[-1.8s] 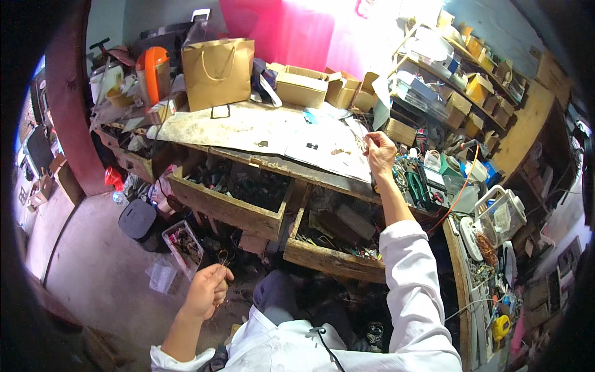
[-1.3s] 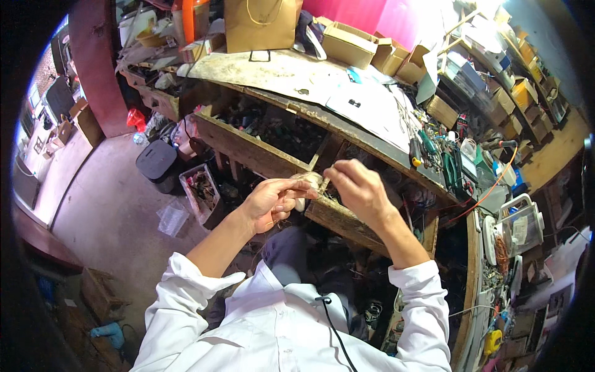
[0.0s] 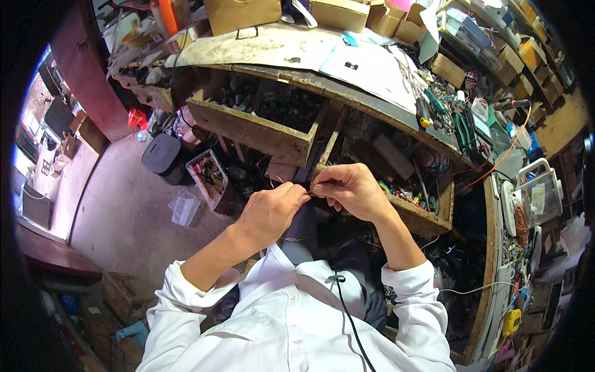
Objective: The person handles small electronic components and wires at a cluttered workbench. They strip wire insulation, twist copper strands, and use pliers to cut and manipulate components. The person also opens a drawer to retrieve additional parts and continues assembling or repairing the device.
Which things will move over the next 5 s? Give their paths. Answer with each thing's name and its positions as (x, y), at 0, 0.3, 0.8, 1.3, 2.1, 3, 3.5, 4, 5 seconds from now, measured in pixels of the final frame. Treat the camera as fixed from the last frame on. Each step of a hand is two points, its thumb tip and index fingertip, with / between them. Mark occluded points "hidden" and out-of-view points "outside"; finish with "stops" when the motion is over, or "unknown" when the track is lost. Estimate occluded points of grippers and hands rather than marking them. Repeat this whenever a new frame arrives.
small bunch of copper wire strands: (309, 193) (308, 197) (305, 202) (302, 201) (254, 151) (298, 179) (292, 196) (289, 181) (311, 179)
left hand: (303, 202)/(302, 191) (302, 204)/(298, 211) (295, 210)/(293, 212) (298, 206)/(296, 203) (250, 160)/(265, 166) (286, 187)/(284, 199) (280, 204)/(275, 222) (271, 186)/(269, 204) (314, 187)/(322, 191)
right hand: (315, 187)/(315, 190) (315, 183)/(313, 186) (315, 199)/(309, 182) (308, 202)/(307, 199) (278, 207)/(272, 205) (284, 200)/(291, 209) (305, 199)/(307, 201) (335, 186)/(335, 199) (309, 206)/(307, 199)

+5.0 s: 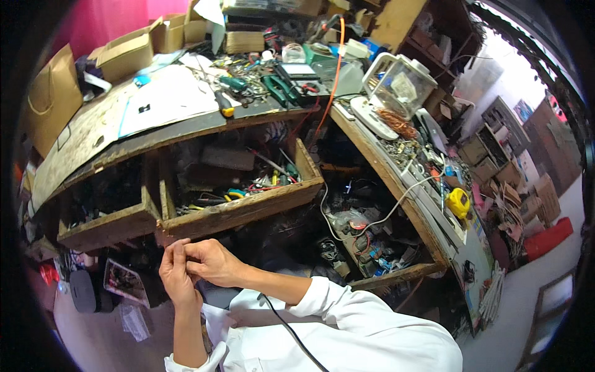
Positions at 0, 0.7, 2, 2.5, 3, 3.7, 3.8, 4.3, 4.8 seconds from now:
small bunch of copper wire strands: (168, 239) (171, 217) (163, 224) (166, 226) (193, 185) hidden hidden hidden hidden
thick copper wire bundle: (396, 124) (396, 124) (391, 119) (395, 103) (267, 179) (214, 222) (216, 222) (223, 245) (209, 258)
left hand: (175, 244)/(185, 241) (170, 216)/(182, 230) (159, 227)/(169, 235) (164, 230)/(172, 244) (194, 213)/(216, 216) (223, 234)/(222, 213) (226, 240)/(222, 215) (237, 254)/(215, 214) (244, 274)/(232, 251)
right hand: (184, 262)/(180, 257) (209, 249)/(198, 239) (395, 131)/(401, 117) (404, 113)/(407, 100) (302, 171)/(289, 161) (235, 232)/(226, 223) (236, 235)/(224, 227) (240, 233)/(218, 217) (237, 245)/(216, 233)

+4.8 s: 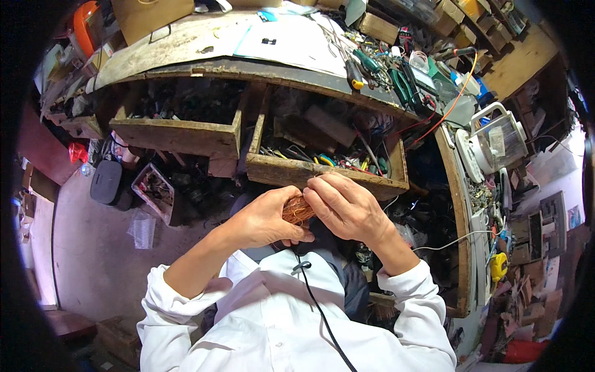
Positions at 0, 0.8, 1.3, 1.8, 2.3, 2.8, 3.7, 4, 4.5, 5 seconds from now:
thick copper wire bundle: (297, 209) (273, 176) (237, 140) (239, 159) (264, 198) (286, 240) (281, 192) (290, 205) (339, 186) (389, 165)
left hand: (315, 239)/(308, 212) (290, 185)/(283, 194) (250, 136)/(257, 154) (256, 169)/(249, 179) (271, 211)/(262, 202) (276, 263)/(271, 252) (284, 203)/(281, 207) (283, 217)/(277, 225) (288, 242)/(294, 235) (256, 158)/(287, 177)
right hand: (321, 209)/(311, 189) (313, 195)/(323, 132) (258, 245)/(237, 235) (307, 207)/(307, 213) (281, 186)/(291, 185) (278, 218)/(279, 219) (278, 210)/(279, 218) (272, 223)/(295, 181) (286, 242)/(289, 228) (397, 185)/(402, 174)

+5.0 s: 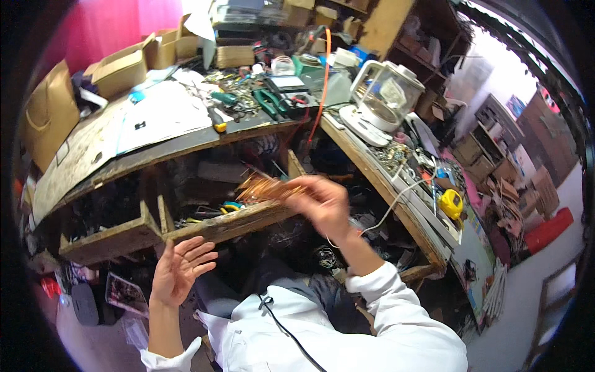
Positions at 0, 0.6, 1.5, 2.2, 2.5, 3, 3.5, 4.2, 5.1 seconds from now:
thick copper wire bundle: (266, 189) (367, 120) (377, 123) (382, 129) stops
small black electronic component: (140, 125) (140, 125) (140, 125) (140, 125) (140, 125) (140, 125) (140, 125) (175, 151) (216, 198)
left hand: (166, 238)/(200, 239) (184, 250)/(192, 252) (188, 263)/(195, 264) (228, 281)/(225, 291) (226, 285)/(225, 288) (226, 288)/(225, 291) (134, 134)/(133, 128) (174, 156)/(175, 153) (213, 197)/(209, 194)
right hand: (289, 199)/(290, 185) (371, 125)/(379, 121) (383, 128)/(391, 116) (237, 196)/(240, 192) (238, 203)/(241, 200) (237, 200)/(242, 197) (236, 196)/(242, 194) (241, 191)/(245, 191) (242, 193)/(237, 180)

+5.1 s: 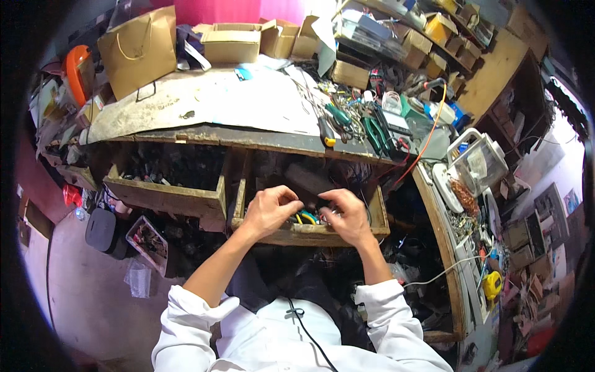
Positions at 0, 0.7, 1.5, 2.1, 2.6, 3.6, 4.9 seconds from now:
small black electronic component: (299, 204) hidden hidden hidden hidden hidden (277, 192)
small dark round component: hidden hidden hidden hidden hidden (300, 103) (284, 190)
left hand: (297, 202)/(292, 197) (287, 193)/(286, 195) (286, 196)/(282, 197) (285, 193)/(283, 196) (284, 193)/(282, 195) (284, 193)/(283, 196) (275, 183)/(278, 188)
right hand: (325, 209)/(325, 196) (316, 98)/(323, 92) (308, 103)/(309, 97) (309, 101)/(310, 95) (303, 101)/(304, 95) (305, 104)/(300, 100) (285, 193)/(284, 184)

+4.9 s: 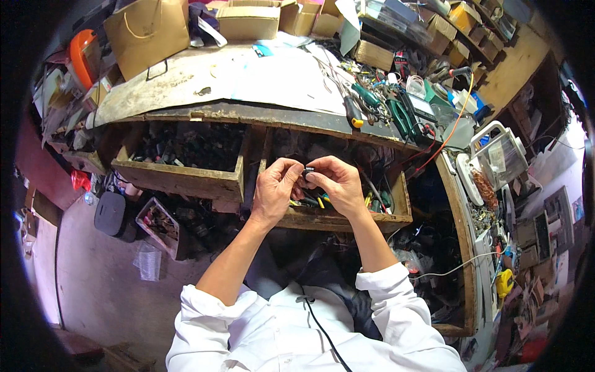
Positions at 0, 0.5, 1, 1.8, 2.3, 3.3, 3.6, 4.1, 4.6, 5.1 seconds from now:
small black electronic component: (301, 175) (304, 174) (297, 173) (297, 177) (295, 170) (295, 165) stops
yellow-handled cutting pliers: (322, 201) (322, 201) (322, 201) (322, 201) (322, 201) (322, 201) (322, 201) (323, 199) (336, 166) (316, 180)
left hand: (299, 165)/(302, 170) (303, 167)/(304, 175) (294, 163)/(299, 176) (296, 164)/(293, 186) (307, 175)/(299, 173) (304, 182)/(304, 189) (293, 165)/(300, 163) (296, 168)/(301, 161) (305, 174)/(300, 154) (302, 172)/(299, 157)
right hand: (310, 175)/(309, 166) (311, 176)/(308, 170) (301, 181)/(307, 172) (298, 184)/(303, 180) (303, 183)/(303, 174) (308, 175)/(308, 188) (332, 165)/(338, 177) (335, 198)/(336, 194) (343, 163)/(336, 167) (319, 198)/(322, 189)

